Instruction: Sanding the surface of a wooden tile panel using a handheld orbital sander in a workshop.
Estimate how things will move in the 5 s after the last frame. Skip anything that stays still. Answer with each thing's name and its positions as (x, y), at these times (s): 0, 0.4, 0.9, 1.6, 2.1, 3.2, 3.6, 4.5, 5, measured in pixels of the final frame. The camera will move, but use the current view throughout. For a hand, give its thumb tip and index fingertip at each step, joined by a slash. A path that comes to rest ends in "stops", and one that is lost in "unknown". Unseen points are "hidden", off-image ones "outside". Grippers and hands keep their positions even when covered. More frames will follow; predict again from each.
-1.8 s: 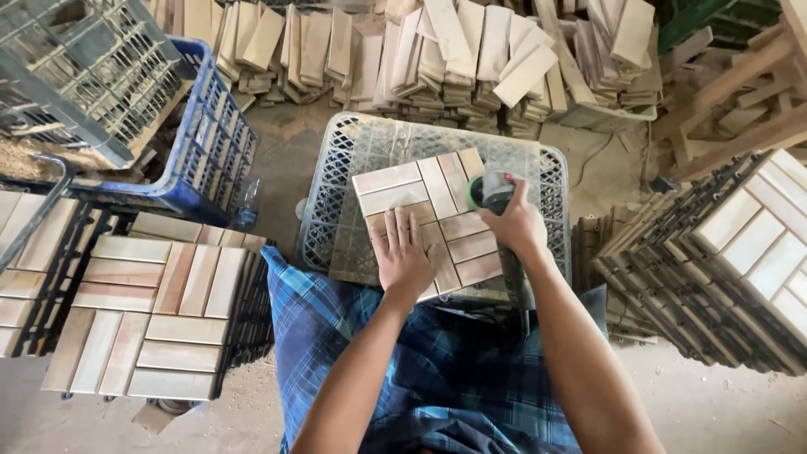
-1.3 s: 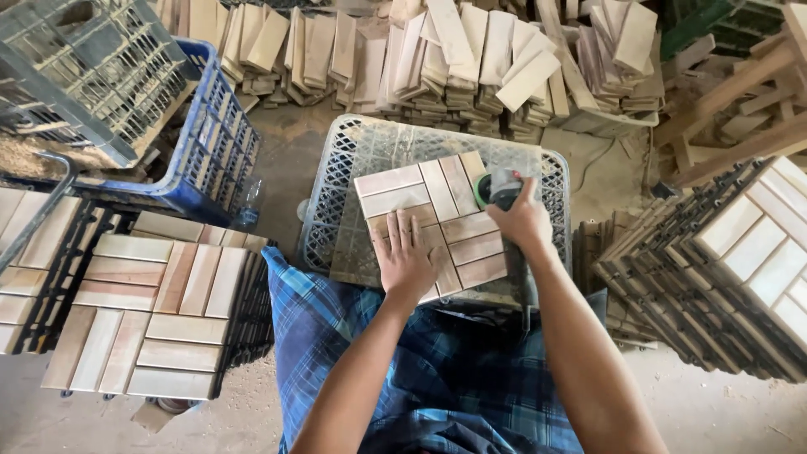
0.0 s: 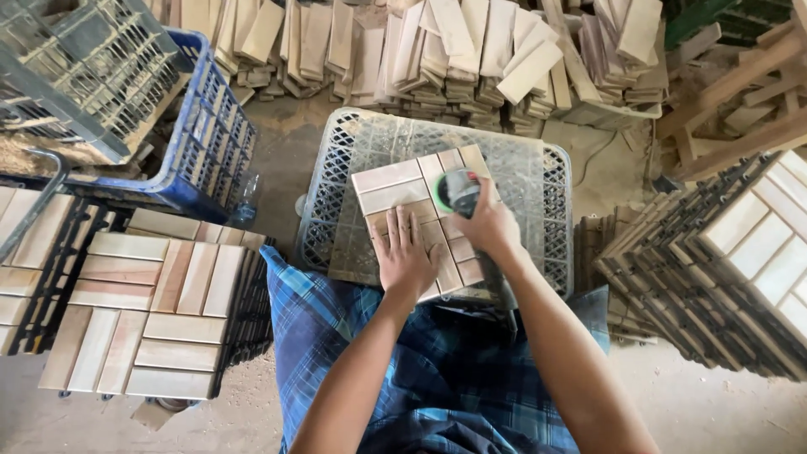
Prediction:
handheld power sander with green pad: (474, 224) (487, 225) (467, 216) (502, 210) (492, 197) (464, 192) (472, 179) (489, 163) (484, 163)
right hand: (451, 217)/(476, 184) (464, 217)/(488, 184) (445, 205)/(465, 163) (481, 193)/(509, 165) (473, 183)/(499, 155) (444, 185)/(465, 152) (447, 170)/(475, 137) (467, 146)/(495, 122) (460, 151)/(490, 127)

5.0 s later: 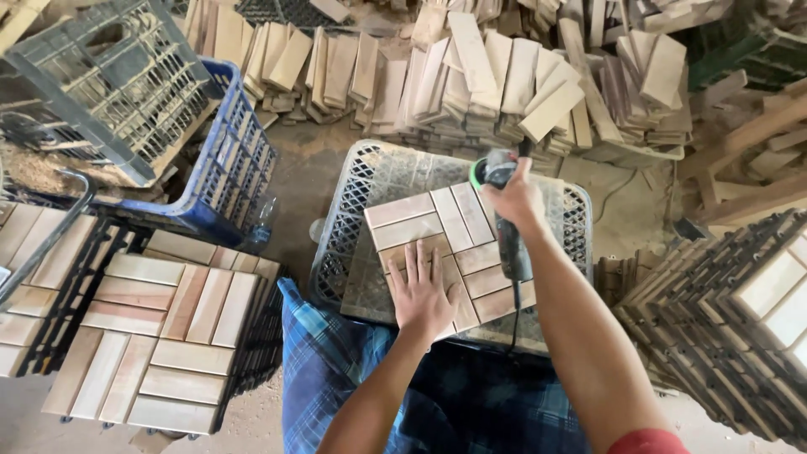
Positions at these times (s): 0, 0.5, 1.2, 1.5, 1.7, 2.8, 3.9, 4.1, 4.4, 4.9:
handheld power sander with green pad: (506, 204) (510, 224) (515, 276) (527, 285) (504, 292) (485, 237) (497, 211) (471, 215) (494, 205) (486, 241)
left hand: (460, 287)/(435, 250) (456, 287)/(436, 249) (458, 285)/(434, 247) (436, 270)/(413, 237) stops
right hand: (481, 191)/(513, 168) (491, 208)/(517, 182) (488, 264)/(518, 235) (499, 269)/(530, 241) (478, 284)/(504, 249) (463, 228)/(487, 201) (472, 195)/(498, 171) (446, 210)/(464, 178) (472, 186)/(501, 161) (466, 232)/(487, 201)

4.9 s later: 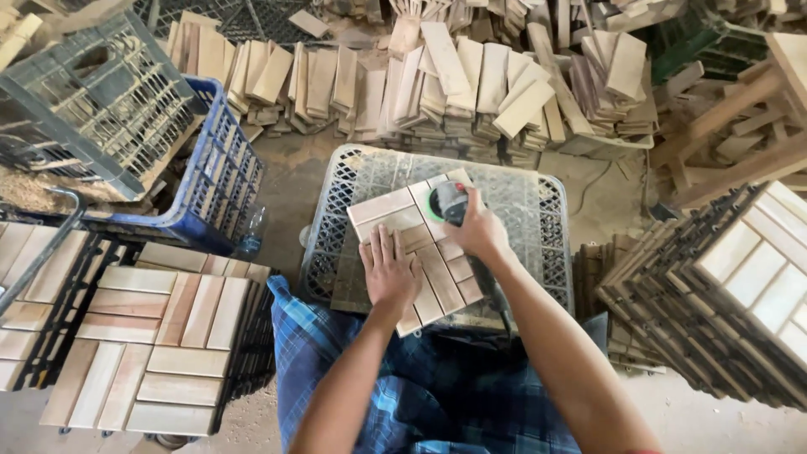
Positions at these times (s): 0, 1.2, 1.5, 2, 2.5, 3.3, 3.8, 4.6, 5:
handheld power sander with green pad: (468, 233) (508, 257) (489, 276) (496, 266) (500, 260) (471, 250) (463, 238) (482, 220) (439, 220)
left hand: (418, 260)/(396, 232) (419, 284)/(386, 255) (422, 268)/(407, 240) (428, 266)/(410, 237) stops
right hand: (448, 226)/(467, 195) (487, 241)/(516, 216) (466, 267)/(488, 235) (472, 255)/(498, 229) (475, 250)/(504, 219) (448, 244)/(471, 207) (441, 236)/(457, 198) (459, 210)/(482, 180) (415, 211)/(433, 177)

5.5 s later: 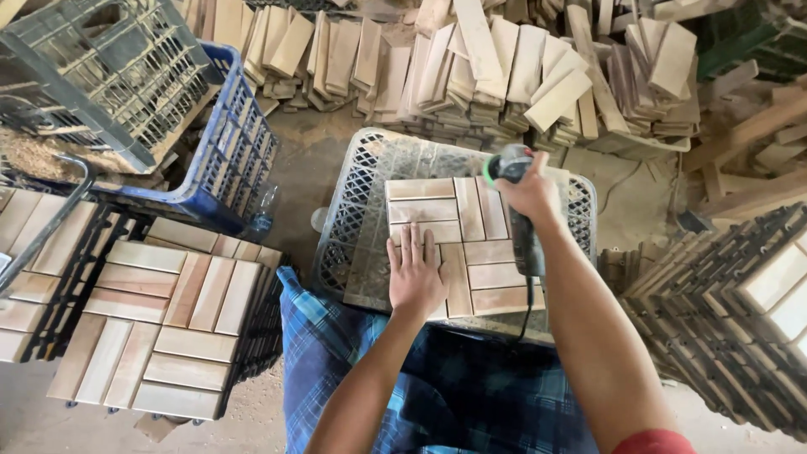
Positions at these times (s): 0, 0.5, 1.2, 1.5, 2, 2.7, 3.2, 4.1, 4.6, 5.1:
handheld power sander with green pad: (520, 202) (440, 212) (435, 213) (513, 211) (485, 235) (520, 253) (507, 271) (492, 284) (489, 262) (472, 237)
right hand: (496, 187)/(531, 162) (413, 202)/(430, 171) (412, 204)/(433, 169) (485, 197)/(517, 170) (462, 224)/(486, 187) (498, 239)/(529, 206) (479, 259)/(510, 223) (460, 276)/(492, 240) (458, 254)/(487, 217) (443, 229)/(466, 192)

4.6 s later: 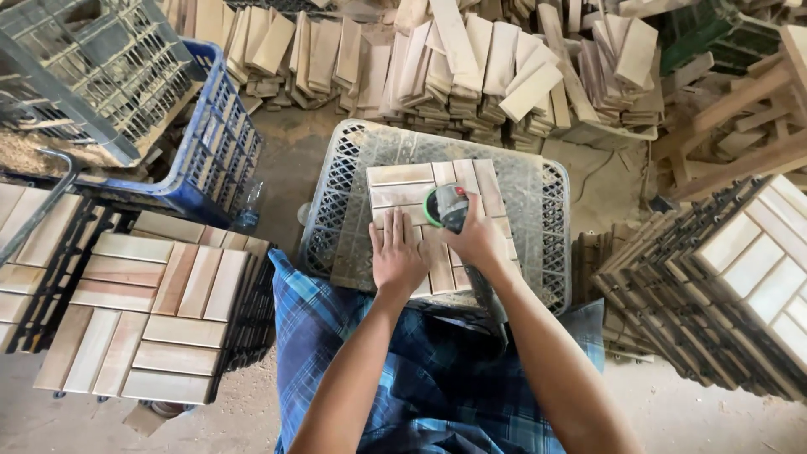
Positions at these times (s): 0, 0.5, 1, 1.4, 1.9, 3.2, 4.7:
handheld power sander with green pad: (468, 240) (451, 216) (475, 197) (491, 192) (470, 181) (516, 179) (467, 223)
square wooden slat tile panel: (443, 227) (442, 226) (443, 226) (443, 225) (444, 224) (446, 224) (457, 236)
left hand: (423, 244)/(406, 216) (427, 246)/(407, 215) (427, 248)/(409, 217) (428, 247)/(408, 217) (429, 247)/(408, 215) (430, 245)/(408, 216) (426, 243)/(392, 227)
right hand: (438, 233)/(465, 197) (424, 210)/(444, 175) (454, 181)/(476, 149) (460, 182)/(495, 155) (433, 175)/(457, 146) (485, 162)/(518, 138) (441, 216)/(468, 175)

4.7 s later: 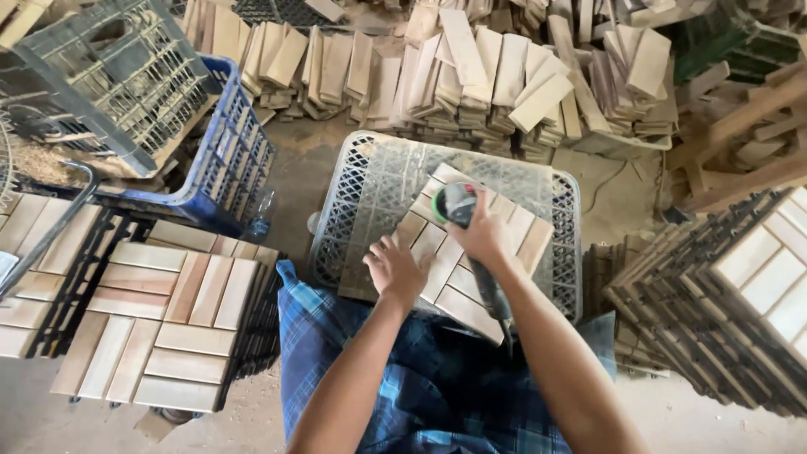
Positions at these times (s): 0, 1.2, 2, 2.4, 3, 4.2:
handheld power sander with green pad: (474, 236) (499, 265) (531, 248) (525, 238) (525, 226) (503, 208)
left hand: (433, 255)/(399, 239) (443, 259)/(425, 227) (444, 261)/(425, 228) stops
right hand: (448, 228)/(475, 188) (471, 255)/(507, 227) (512, 232)/(545, 212) (499, 221)/(538, 197) (503, 210)/(537, 188) (482, 196)/(507, 167)

